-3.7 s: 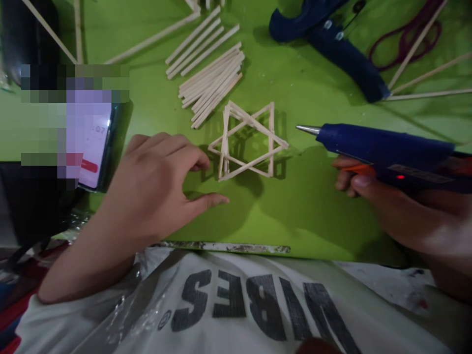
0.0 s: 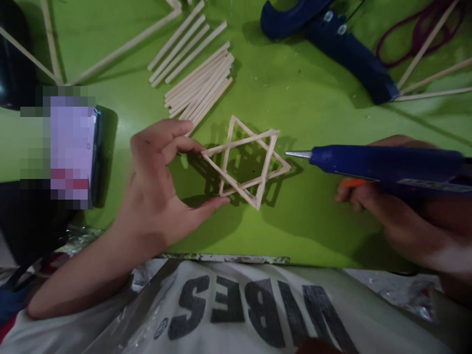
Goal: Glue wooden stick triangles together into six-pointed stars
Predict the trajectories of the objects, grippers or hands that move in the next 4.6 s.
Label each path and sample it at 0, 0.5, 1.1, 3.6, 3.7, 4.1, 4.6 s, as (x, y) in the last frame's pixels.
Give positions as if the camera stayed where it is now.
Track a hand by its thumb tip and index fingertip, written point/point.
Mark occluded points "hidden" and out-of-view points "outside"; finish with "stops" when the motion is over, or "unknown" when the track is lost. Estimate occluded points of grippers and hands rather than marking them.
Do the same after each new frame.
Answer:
blue hot glue gun: (395, 169) (389, 171) (383, 172) hidden (387, 169) (385, 168) (388, 166)
left hand: (220, 190)/(200, 122) (208, 193)/(200, 126) (230, 200)/(198, 125) (217, 197)/(198, 126) (217, 196)/(198, 126) (222, 199)/(197, 127) (227, 195)/(200, 129)

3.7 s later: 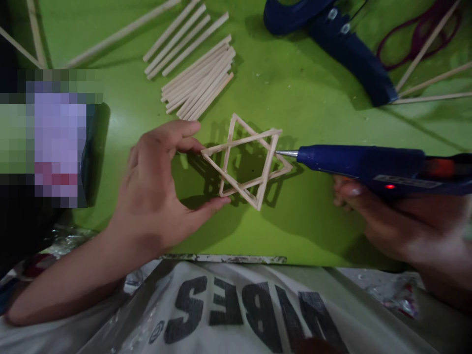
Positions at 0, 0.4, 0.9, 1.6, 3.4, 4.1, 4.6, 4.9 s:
blue hot glue gun: (382, 170) (380, 169) (384, 167) (390, 165) (413, 162) (378, 196) stops
left hand: (215, 195)/(197, 123) (219, 199)/(195, 124) (225, 194)/(198, 125) (209, 200)/(194, 121) (211, 193)/(192, 119) (225, 194)/(195, 117) (223, 193)/(201, 119) (218, 195)/(199, 118)

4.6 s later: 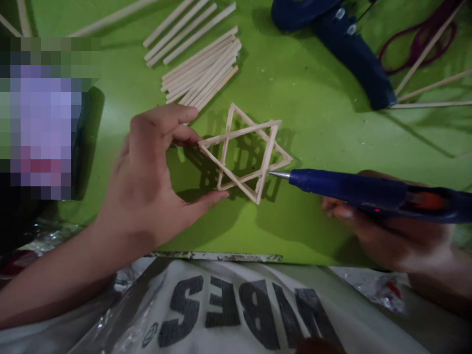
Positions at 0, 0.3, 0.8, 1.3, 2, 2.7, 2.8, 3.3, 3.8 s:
wooden stick six-pointed star: (245, 152) (245, 152) (245, 153) (246, 153) (246, 153) (246, 154) (246, 153) (246, 153) (239, 142)
blue hot glue gun: (373, 194) (372, 194) (372, 194) (371, 195) (371, 194) (371, 194) (370, 194) (376, 194) (397, 181)
left hand: (222, 190)/(204, 111) (216, 192)/(201, 110) (222, 188)/(202, 111) (222, 189)/(202, 109) (210, 194)/(202, 112) (210, 194)/(200, 113) (210, 194)/(199, 113) (207, 191)/(198, 113) (228, 194)/(186, 104)
right hand: (321, 205)/(328, 207) (315, 207)/(322, 206) (319, 202)/(326, 203) (319, 204)/(324, 206) (317, 206)/(325, 206) (319, 206)/(330, 208) (319, 207)/(329, 208) (318, 206)/(327, 205) (333, 194)/(344, 184)

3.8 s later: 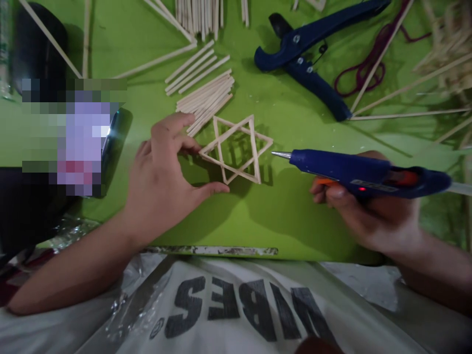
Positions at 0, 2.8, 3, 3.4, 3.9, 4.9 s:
blue hot glue gun: (361, 173) hidden hidden hidden (347, 188) (348, 188)

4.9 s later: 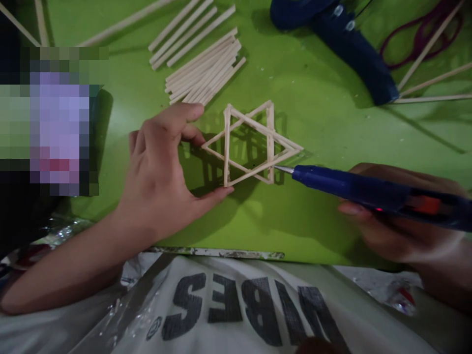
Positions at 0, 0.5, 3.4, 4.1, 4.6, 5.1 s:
wooden stick six-pointed star: (251, 145) (251, 145) hidden (267, 159) (261, 145) (264, 160)
blue hot glue gun: (378, 193) (378, 193) (393, 181) (397, 183) (392, 182) (393, 181)

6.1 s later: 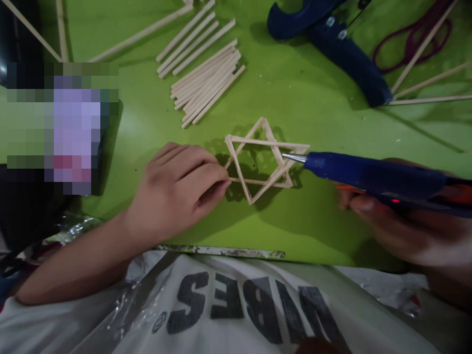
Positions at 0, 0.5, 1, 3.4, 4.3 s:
wooden stick six-pointed star: (260, 160) (255, 154) (251, 150) (254, 154) (254, 153)
blue hot glue gun: (391, 180) (387, 183) (385, 179) (382, 186) (379, 186)
right hand: (333, 200)/(342, 194) (337, 207)/(346, 208) (336, 201)/(345, 197) (334, 204)/(339, 201) (332, 201)/(336, 200)

